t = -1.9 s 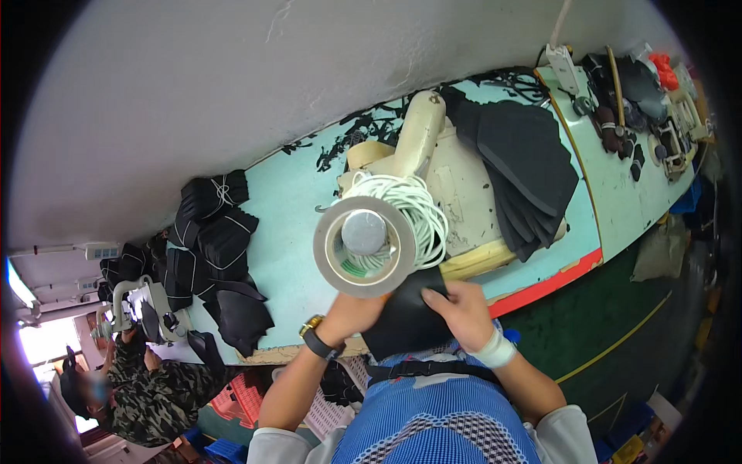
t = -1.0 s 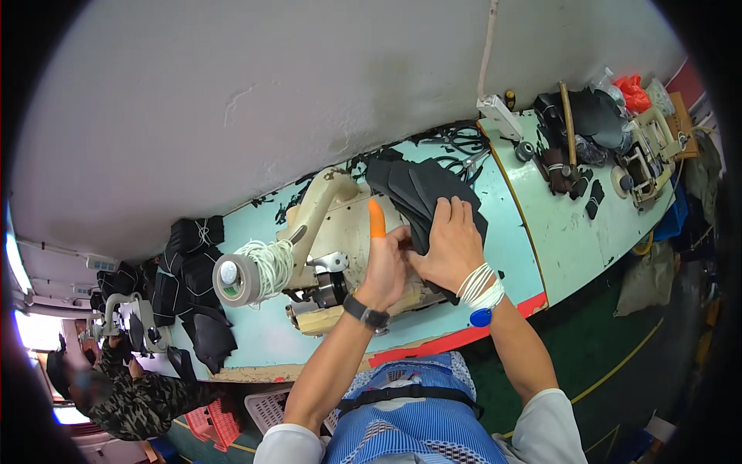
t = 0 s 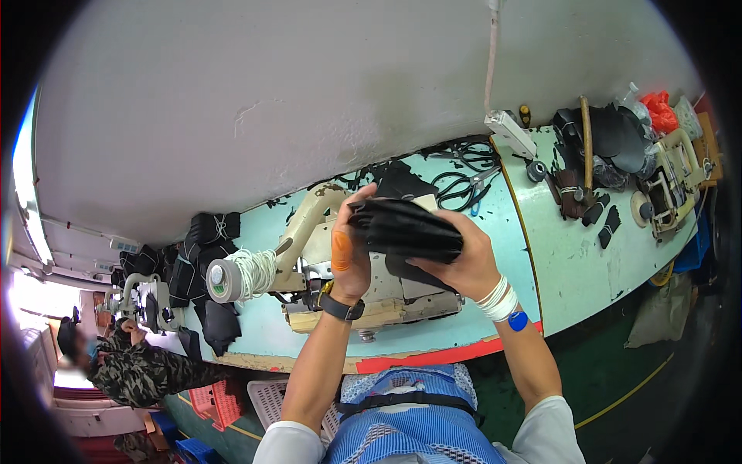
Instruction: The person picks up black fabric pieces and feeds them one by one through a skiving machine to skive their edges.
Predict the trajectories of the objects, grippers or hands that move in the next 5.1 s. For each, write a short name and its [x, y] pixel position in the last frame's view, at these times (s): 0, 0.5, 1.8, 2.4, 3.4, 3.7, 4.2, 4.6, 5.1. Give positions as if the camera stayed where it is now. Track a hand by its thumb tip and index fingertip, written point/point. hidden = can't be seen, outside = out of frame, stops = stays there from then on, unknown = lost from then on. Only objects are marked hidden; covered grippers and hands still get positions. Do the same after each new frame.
stack of black fabric pieces: [406, 232] [389, 303] [278, 343] [258, 340] stops
black fabric piece: hidden hidden hidden [312, 354] [409, 282] stops
black fabric piece: hidden hidden hidden hidden [284, 360] [299, 358] [303, 364] [335, 364] [342, 355]
left hand: [326, 225]/[364, 188] [375, 327]/[361, 262] [267, 342]/[270, 332] [291, 314]/[304, 312] [273, 355]/[275, 348] [284, 337]/[295, 337] [290, 320]/[296, 318] [293, 321]/[305, 318] [290, 315]/[306, 300]
right hand: [413, 259]/[436, 215] [406, 352]/[413, 284] [337, 312]/[350, 320] [325, 335]/[330, 339] [288, 364]/[299, 352] [320, 365]/[326, 364] [324, 348]/[326, 342] [348, 357]/[354, 342] [351, 352]/[353, 335]

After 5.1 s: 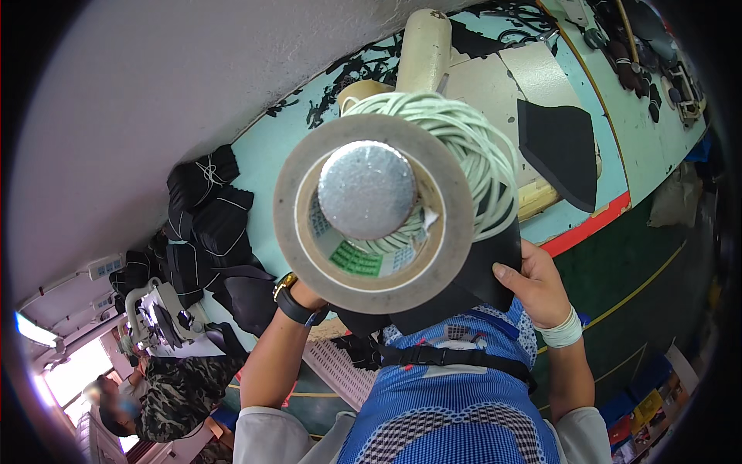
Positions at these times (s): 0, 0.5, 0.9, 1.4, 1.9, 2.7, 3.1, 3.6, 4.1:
black fabric piece: [478, 278] [567, 231] [560, 141] [560, 141] [560, 141] [560, 141] [560, 141] [560, 141] hidden
black fabric piece: hidden hidden hidden hidden hidden [457, 292] [628, 108] [568, 127] [467, 290]
left hand: [369, 249]/[381, 219] [337, 259]/[343, 267] [354, 312]/[334, 286] [345, 298]/[330, 276] [345, 307]/[343, 298] [361, 225]/[379, 222] [404, 282]/[399, 293] [418, 302]/[411, 301] [412, 298]/[419, 263]
right hand: [497, 269]/[485, 244] [599, 280]/[604, 245] [506, 264]/[514, 243] [460, 244]/[466, 250] [472, 236]/[480, 239] [475, 252]/[470, 254] [599, 188]/[611, 172] [534, 160]/[543, 146] [510, 332]/[514, 323]

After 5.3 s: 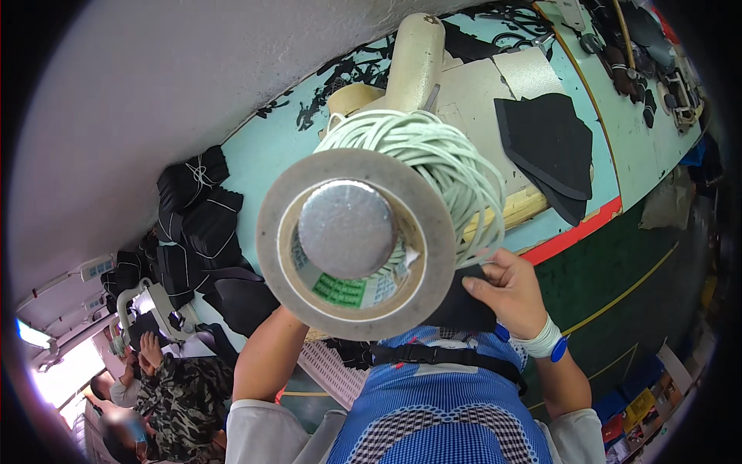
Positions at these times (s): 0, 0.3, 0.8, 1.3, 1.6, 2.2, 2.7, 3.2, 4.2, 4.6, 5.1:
black fabric piece: [461, 304] [469, 305] [460, 280] [558, 145] [558, 145] [558, 145] hidden hidden hidden hidden hidden
black fabric piece: hidden hidden hidden hidden [419, 315] [485, 277] [560, 148] [560, 148] hidden hidden hidden
black fabric piece: hidden hidden hidden hidden hidden hidden [354, 315] [429, 301] [564, 149] stops
left hand: [370, 240]/[377, 252] [377, 238]/[385, 248] [396, 234]/[387, 244] [327, 305]/[316, 292] [380, 313]/[385, 294] [347, 252]/[356, 253] [335, 319]/[336, 309] [346, 235]/[357, 245] [328, 225]/[344, 218] [358, 237]/[363, 226] [352, 310]/[329, 278]
right hand: [466, 284]/[463, 258] [476, 275]/[471, 253] [495, 275]/[496, 260] [461, 302]/[463, 282] [445, 322]/[445, 306] [508, 287]/[510, 277] [429, 325]/[435, 293] [457, 262]/[453, 261] [460, 249]/[473, 242] [460, 251]/[462, 245] [464, 249]/[471, 250]

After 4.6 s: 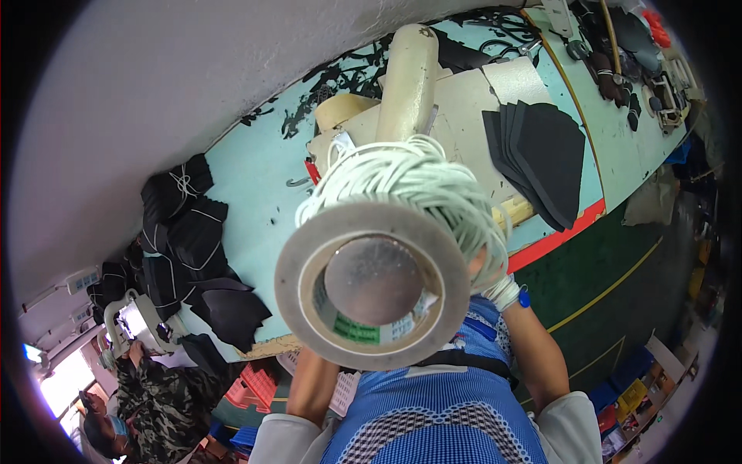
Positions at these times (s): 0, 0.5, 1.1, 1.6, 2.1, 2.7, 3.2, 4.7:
black fabric piece: hidden hidden [411, 337] [418, 301] [571, 150] [557, 158] stops
black fabric piece: hidden hidden hidden hidden hidden [403, 336] [412, 303] [551, 233]
left hand: [347, 245]/[351, 234] [342, 317]/[317, 285] [365, 335]/[386, 313] [342, 253]/[347, 264] [338, 310]/[312, 276] [370, 345]/[374, 331] [340, 242]/[358, 237] [332, 280]/[331, 284]
right hand: [448, 257]/[450, 251] [451, 254]/[459, 255] [447, 253]/[445, 260] [453, 278]/[445, 274] [571, 229]/[581, 206] [430, 341]/[425, 316] [446, 267]/[441, 266] [583, 270]/[591, 257]

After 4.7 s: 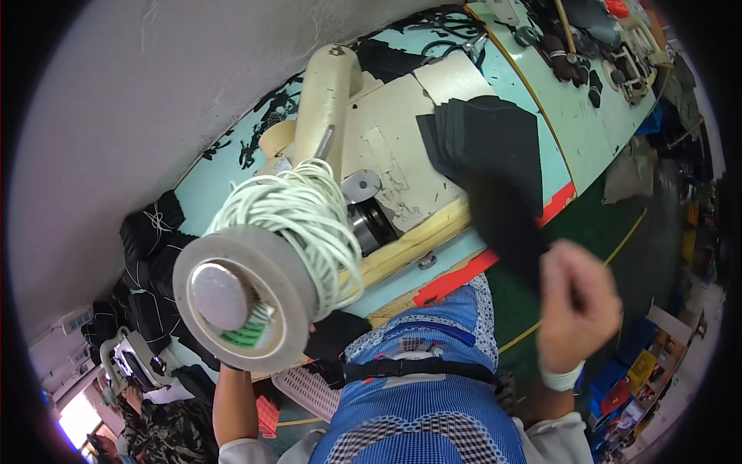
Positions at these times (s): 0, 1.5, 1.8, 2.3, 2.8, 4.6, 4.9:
black fabric piece: [508, 226] [503, 153] [503, 153] [503, 153] hidden hidden hidden
black fabric piece: hidden [382, 339] [374, 319] [426, 289] [498, 152] hidden hidden
black fabric piece: hidden hidden hidden hidden hidden [317, 325] [382, 315]
left hand: [300, 299]/[302, 303] [336, 325]/[345, 312] [320, 290]/[329, 284] [322, 277]/[324, 296] [307, 342]/[312, 334] [307, 324]/[303, 314] [335, 296]/[343, 293]
right hand: [542, 260]/[549, 245] [414, 265]/[418, 272] [419, 295]/[418, 299] [465, 304]/[466, 292] [396, 337]/[398, 308] [380, 311]/[379, 285] [406, 305]/[404, 299]

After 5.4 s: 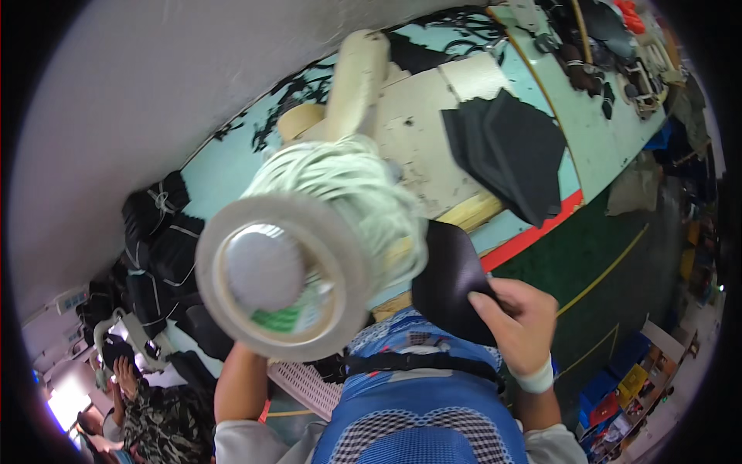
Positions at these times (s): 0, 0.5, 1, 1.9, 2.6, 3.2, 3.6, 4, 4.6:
black fabric piece: [452, 284] [523, 153] [494, 134] hidden hidden hidden hidden hidden hidden
left hand: [343, 272]/[339, 297] [324, 327]/[283, 284] [319, 327]/[285, 293] [331, 309]/[289, 288] stops
right hand: [493, 286]/[495, 273] [502, 210]/[549, 159] [502, 150]/[530, 83] [636, 138]/[634, 138] [381, 232]/[351, 212] [397, 221]/[367, 207] [400, 221]/[369, 208] [398, 221]/[365, 210] [399, 230]/[357, 221]

